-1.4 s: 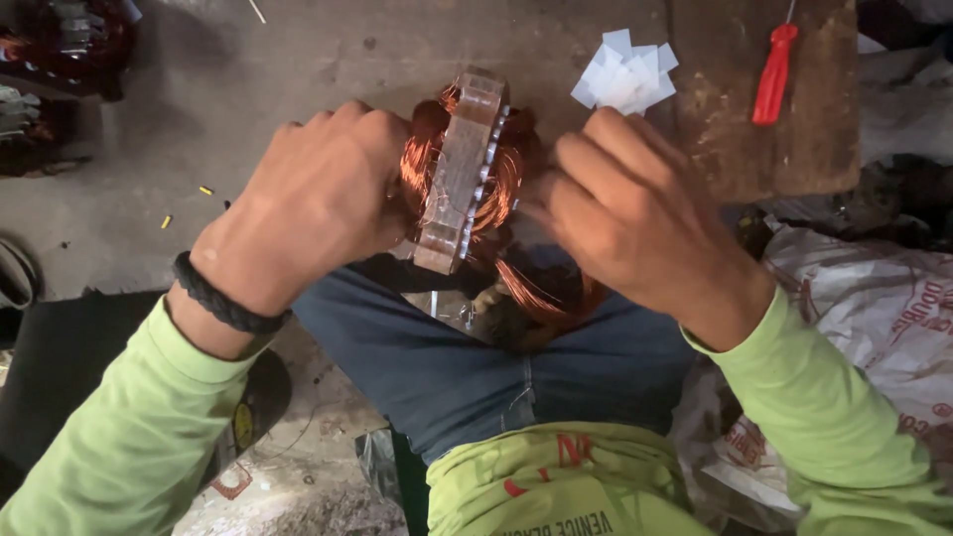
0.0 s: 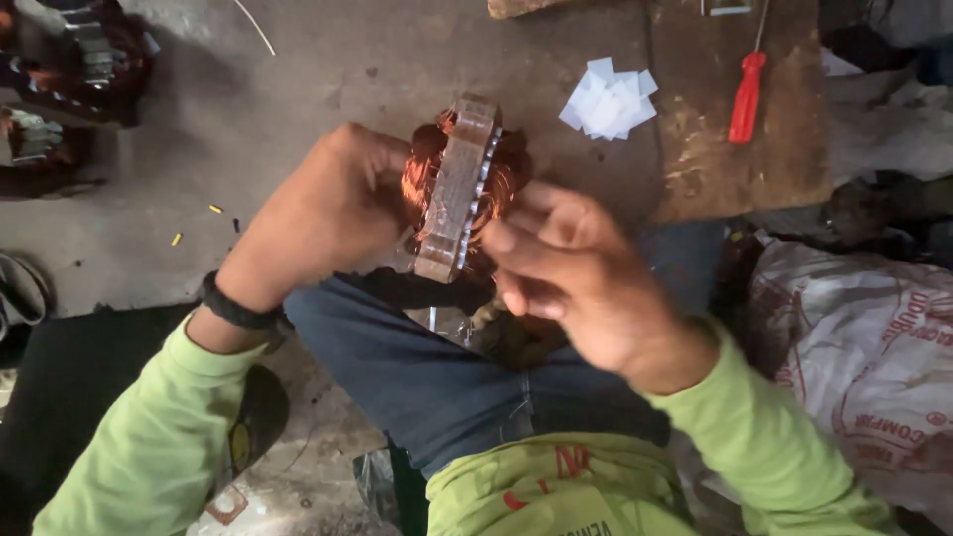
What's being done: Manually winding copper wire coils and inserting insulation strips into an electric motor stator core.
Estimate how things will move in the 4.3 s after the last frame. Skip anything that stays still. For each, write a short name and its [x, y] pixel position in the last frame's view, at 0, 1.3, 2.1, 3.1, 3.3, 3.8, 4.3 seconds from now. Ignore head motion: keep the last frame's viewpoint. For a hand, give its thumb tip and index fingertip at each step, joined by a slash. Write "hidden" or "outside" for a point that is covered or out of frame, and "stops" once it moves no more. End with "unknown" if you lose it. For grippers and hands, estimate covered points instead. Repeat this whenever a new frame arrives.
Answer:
motor stator core with copper windings: [460, 189] [436, 206] [433, 207] [434, 211] [436, 214] [430, 220] [439, 224]
left hand: [408, 217]/[428, 199] [429, 219]/[416, 187] [427, 219]/[423, 180] [438, 223]/[427, 185] [435, 229]/[427, 186] [433, 235]/[426, 202] [431, 234]/[426, 201]
right hand: [496, 239]/[474, 227] [546, 106]/[560, 167] [501, 265]/[488, 227] [470, 277]/[476, 261] [480, 277]/[477, 263] [488, 197]/[493, 166] [525, 213]/[497, 199]

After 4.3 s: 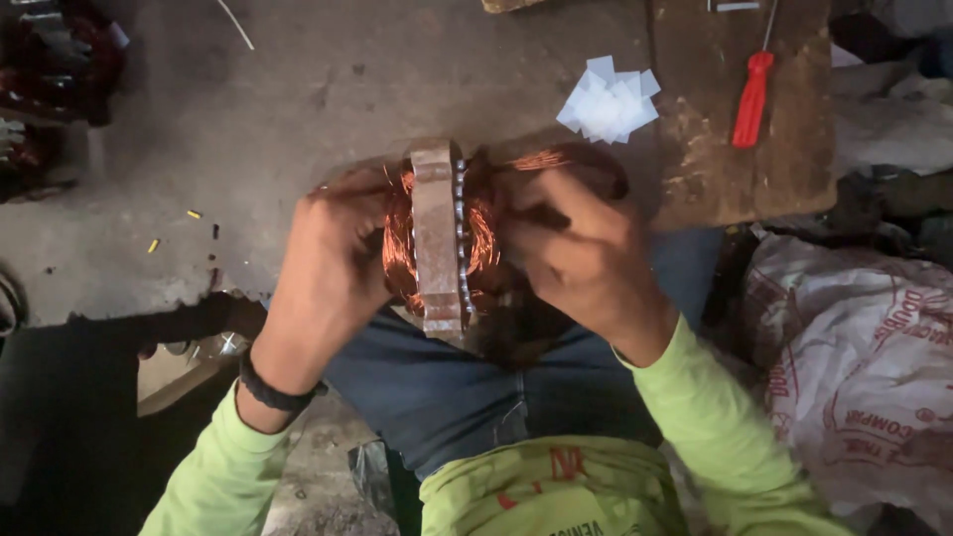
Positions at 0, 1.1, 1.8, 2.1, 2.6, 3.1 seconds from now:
motor stator core with copper windings: [438, 235] [434, 230] [421, 220] stops
copper wire coil loop: [572, 167] [564, 159] [563, 160] [555, 170] [550, 176] [561, 184]
right hand: [529, 223]/[500, 210] [594, 206]/[584, 164] [566, 161]/[558, 120] [607, 192]/[583, 153] [604, 187]/[590, 153] [579, 208]/[592, 170]

